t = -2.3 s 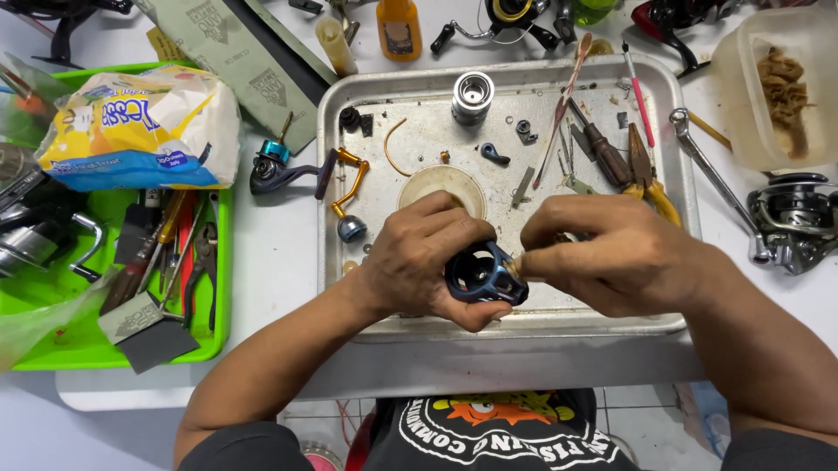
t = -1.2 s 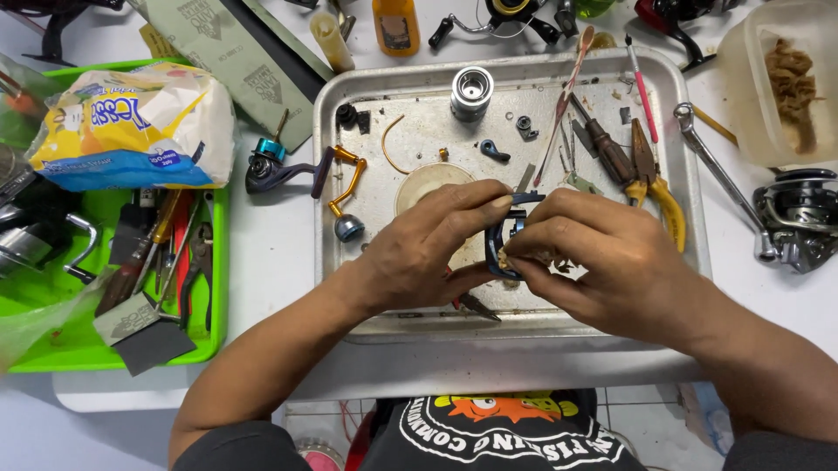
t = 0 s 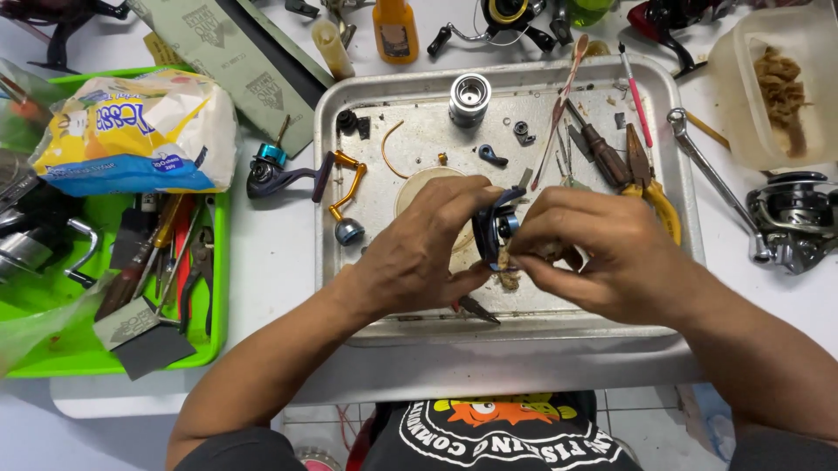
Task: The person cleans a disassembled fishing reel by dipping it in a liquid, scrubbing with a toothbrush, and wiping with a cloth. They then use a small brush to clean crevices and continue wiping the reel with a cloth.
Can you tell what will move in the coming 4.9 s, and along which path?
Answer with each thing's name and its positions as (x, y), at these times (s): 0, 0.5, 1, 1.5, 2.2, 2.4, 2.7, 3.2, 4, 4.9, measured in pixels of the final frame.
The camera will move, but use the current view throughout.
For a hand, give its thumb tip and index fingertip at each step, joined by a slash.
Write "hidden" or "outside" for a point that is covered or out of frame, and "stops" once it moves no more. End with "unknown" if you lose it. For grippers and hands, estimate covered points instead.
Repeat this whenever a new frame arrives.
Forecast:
dark blue reel rotor: (498, 229) (493, 228) (483, 223) (489, 236) (488, 250) (479, 239) (472, 240) (491, 270) (479, 240) (486, 268)
stained brown cloth wad: (540, 254) (527, 225) (537, 234) (530, 261) (530, 251) (530, 249) (499, 268) (491, 247) (541, 242) (489, 256)
left hand: (494, 264)/(489, 193) (500, 252)/(499, 196) (483, 256)/(481, 176) (499, 274)/(495, 195) (513, 275)/(507, 207) (504, 275)/(489, 196) (490, 269)/(487, 200) (509, 288)/(500, 209) (501, 280)/(467, 174) (499, 281)/(499, 215)
right hand: (512, 260)/(512, 250) (502, 229)/(513, 218) (545, 235)/(546, 224) (568, 263)/(563, 228) (510, 251)/(497, 244) (538, 246)/(531, 249) (512, 264)/(509, 257) (510, 245)/(515, 234) (579, 248)/(580, 235) (499, 273)/(497, 261)

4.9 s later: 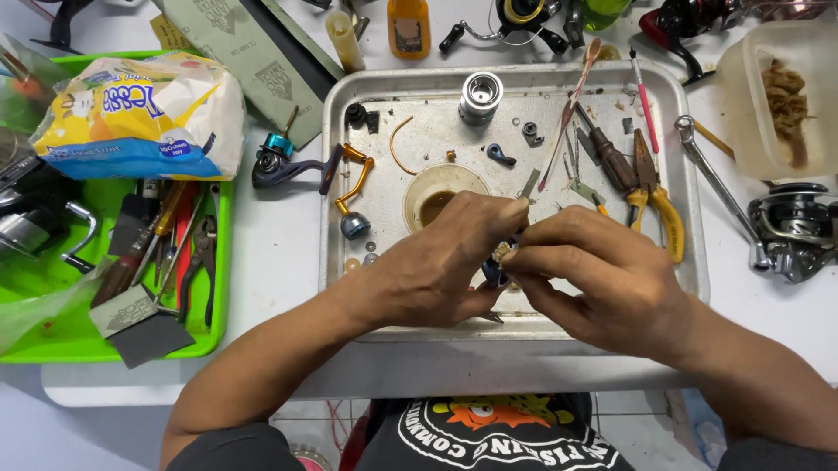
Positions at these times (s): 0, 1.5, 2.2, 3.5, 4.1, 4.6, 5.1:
dark blue reel rotor: (496, 266) (504, 277) (509, 266) (490, 249) (490, 257) stops
stained brown cloth wad: (505, 253) hidden (539, 279) stops
black and orange screwdriver with gold collar: hidden hidden (592, 250) (586, 243) (568, 267) stops
left hand: (507, 280)/(516, 212) (517, 320)/(519, 203) (506, 290)/(520, 227) (518, 284)/(534, 217) (521, 285)/(532, 233) (523, 284)/(529, 245) (525, 286)/(532, 245)
right hand: (512, 270)/(510, 259) (530, 297)/(516, 287) (529, 273)/(533, 245) (570, 252)/(548, 224) (542, 278)/(543, 252) (532, 277)/(525, 251) (539, 274)/(535, 253)

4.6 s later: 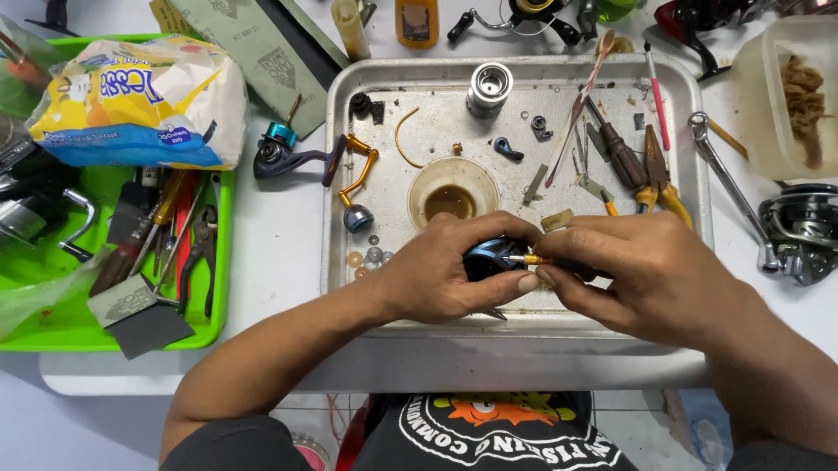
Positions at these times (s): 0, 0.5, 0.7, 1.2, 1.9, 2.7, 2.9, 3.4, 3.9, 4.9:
dark blue reel rotor: (495, 258) (496, 258) (496, 258) (495, 256) (495, 255) (457, 217) (480, 253) (495, 319) (498, 311) (504, 292)
stained brown cloth wad: (553, 281) (553, 281) (553, 281) (553, 281) (553, 281) (553, 281) (554, 286) (560, 276) (546, 300) (549, 300)
black and orange screwdriver with gold collar: (574, 264) (577, 267) (575, 266) (577, 262) (573, 251) hidden hidden hidden hidden (621, 241)
left hand: (533, 284)/(539, 244) (535, 286)/(543, 244) (533, 283)/(541, 245) (530, 282)/(539, 238) (531, 282)/(538, 240) (495, 232)/(503, 207) (518, 275)/(522, 248) (535, 344)/(530, 300) (536, 328)/(514, 293) (517, 334)/(559, 262)
right hand: (541, 276)/(535, 250) (548, 274)/(546, 252) (546, 272)/(543, 251) (546, 268)/(538, 242) (539, 261)/(537, 236) (563, 305)/(600, 269) (553, 286)/(580, 274) (549, 282)/(595, 258) (536, 303)/(588, 299) (588, 244)/(600, 234)

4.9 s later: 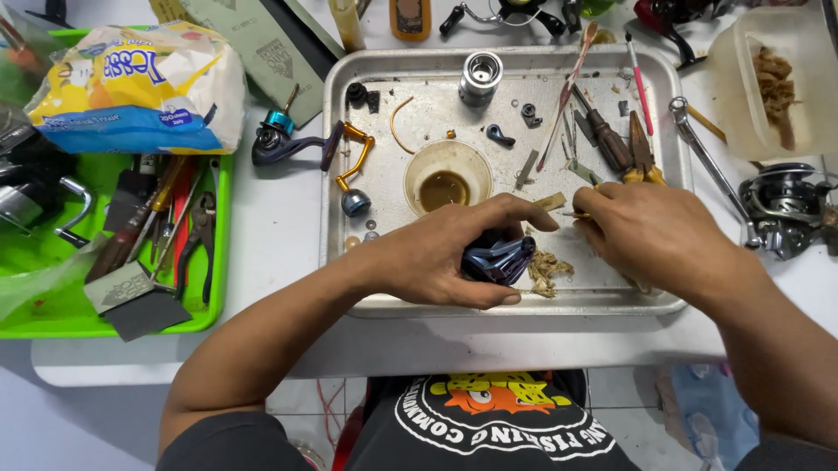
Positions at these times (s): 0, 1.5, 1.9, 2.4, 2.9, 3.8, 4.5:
dark blue reel rotor: (499, 258) (493, 233) (492, 237) (490, 231) (480, 203) (472, 222) (474, 224)
black and orange screwdriver with gold collar: (609, 220) (614, 221) (615, 237) (605, 216) (623, 186) (531, 220) (541, 204)
left hand: (512, 297)/(550, 227) (516, 271)/(533, 198) (524, 278)/(531, 203) (524, 274)/(530, 201) (514, 235)/(493, 153) (520, 237)/(461, 199) (528, 247)/(465, 201)
right hand: (578, 224)/(589, 215) (591, 237)/(577, 215) (591, 258)/(579, 233) (570, 228)/(564, 214) (610, 207)/(623, 180) (520, 243)/(514, 222) (534, 216)/(532, 213)

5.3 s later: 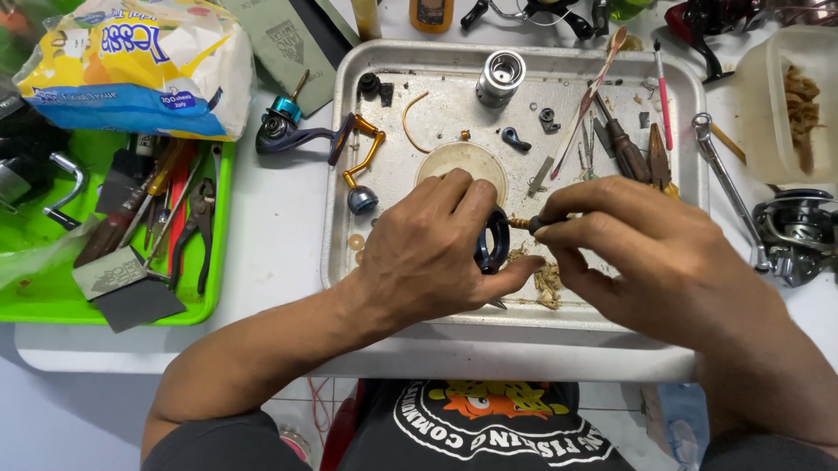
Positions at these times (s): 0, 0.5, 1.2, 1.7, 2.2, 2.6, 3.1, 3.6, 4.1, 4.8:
dark blue reel rotor: (491, 239) (486, 230) (481, 227) (483, 219) (482, 213) (481, 254) (490, 256) (500, 259) (509, 262) (532, 255)
stained brown cloth wad: (549, 283) (549, 283) (549, 283) (549, 283) (549, 283) (549, 283) (549, 283) (545, 303) (574, 291) (606, 265)
black and orange screwdriver with gold collar: (560, 228) (547, 236) (554, 223) (643, 193) (614, 264) (596, 266) (578, 267) (586, 265) (585, 263) (599, 267)
left hand: (539, 256)/(484, 211) (527, 243)/(475, 209) (538, 245)/(470, 204) (533, 243)/(485, 190) (490, 231)/(517, 184) (527, 267)/(498, 254) (504, 275)/(498, 276) (544, 282)/(517, 282) (555, 265)/(546, 258) (530, 293)/(563, 206)
right hand: (545, 245)/(545, 235) (535, 263)/(532, 244) (542, 241)/(544, 237) (635, 209)/(635, 165) (595, 280)/(599, 254) (574, 277)/(589, 260) (559, 280)/(553, 261) (566, 282)/(567, 253) (563, 272)/(569, 244) (609, 248)/(612, 232)

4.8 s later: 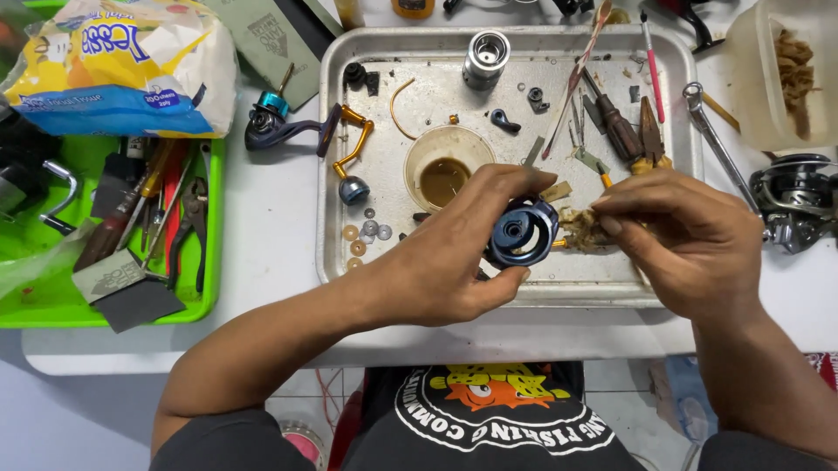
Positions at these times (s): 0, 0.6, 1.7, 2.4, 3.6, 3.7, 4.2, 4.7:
dark blue reel rotor: (522, 232) (527, 255) (526, 250) (526, 250) (525, 257) (526, 262) (532, 248) (527, 240)
stained brown cloth wad: (587, 229) (550, 220) (571, 223) (562, 243) (576, 220) (573, 231) (615, 222) (576, 214)
left hand: (523, 270)/(550, 180) (559, 305)/(537, 219) (559, 297)/(527, 219) (556, 299)/(537, 217) (527, 311)/(550, 222) (525, 319)/(550, 228) (528, 306)/(558, 198) (533, 295)/(542, 194)
right hand: (600, 221)/(602, 206) (549, 243)/(549, 228) (601, 233)/(589, 224) (564, 249)/(556, 245) (575, 250)/(567, 235) (577, 251)/(564, 246) (599, 246)/(597, 224) (568, 237)/(566, 223)

